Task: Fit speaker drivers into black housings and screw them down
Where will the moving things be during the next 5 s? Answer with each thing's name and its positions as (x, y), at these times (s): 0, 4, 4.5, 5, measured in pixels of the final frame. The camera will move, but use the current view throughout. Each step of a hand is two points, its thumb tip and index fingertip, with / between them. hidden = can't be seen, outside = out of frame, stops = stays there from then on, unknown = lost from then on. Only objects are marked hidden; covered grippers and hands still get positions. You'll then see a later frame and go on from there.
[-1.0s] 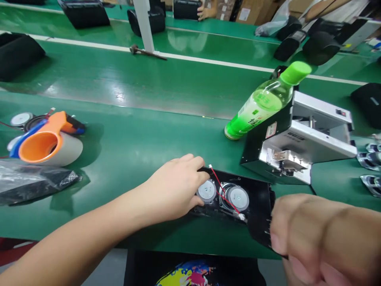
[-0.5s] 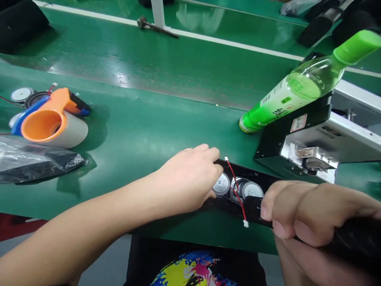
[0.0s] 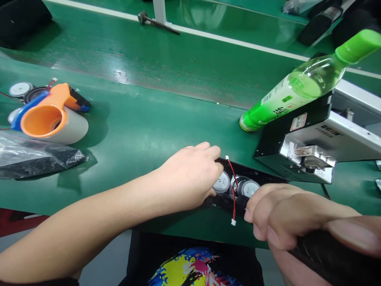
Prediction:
black speaker housing: (241, 189) (232, 190) (242, 195) (246, 194)
left hand: (214, 187)/(211, 177) (205, 142)/(214, 143) (208, 158)/(218, 163) (211, 159)/(219, 165)

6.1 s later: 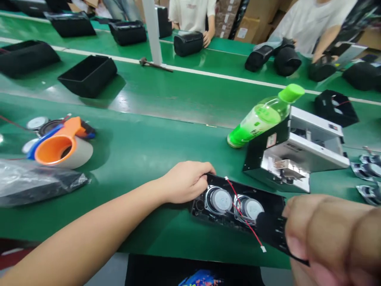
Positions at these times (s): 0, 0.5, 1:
black speaker housing: (237, 207) (230, 203) (227, 205)

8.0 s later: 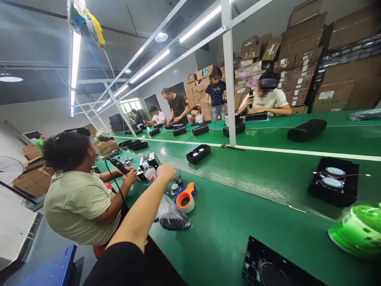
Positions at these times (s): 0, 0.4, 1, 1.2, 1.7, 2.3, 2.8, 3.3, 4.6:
black speaker housing: (277, 269) (277, 269) (277, 269) (277, 269) outside outside stops
round silver speaker driver: hidden (239, 224) (289, 284) (286, 282) (283, 281) (279, 278) (281, 280) stops
left hand: (181, 170)/(177, 166) (236, 228)/(242, 212) outside/(294, 265) outside/(284, 276) outside/(272, 274) (270, 278)/(284, 275) (273, 281)/(286, 276) (275, 283)/(283, 278) outside/(279, 275)

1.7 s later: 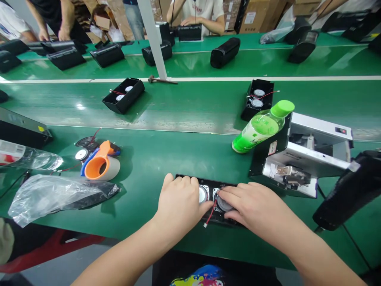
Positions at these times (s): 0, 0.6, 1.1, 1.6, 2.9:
left hand: (211, 202)/(193, 194) (192, 199)/(201, 191) (193, 199)/(202, 190) (195, 200)/(201, 193) (196, 204)/(198, 191)

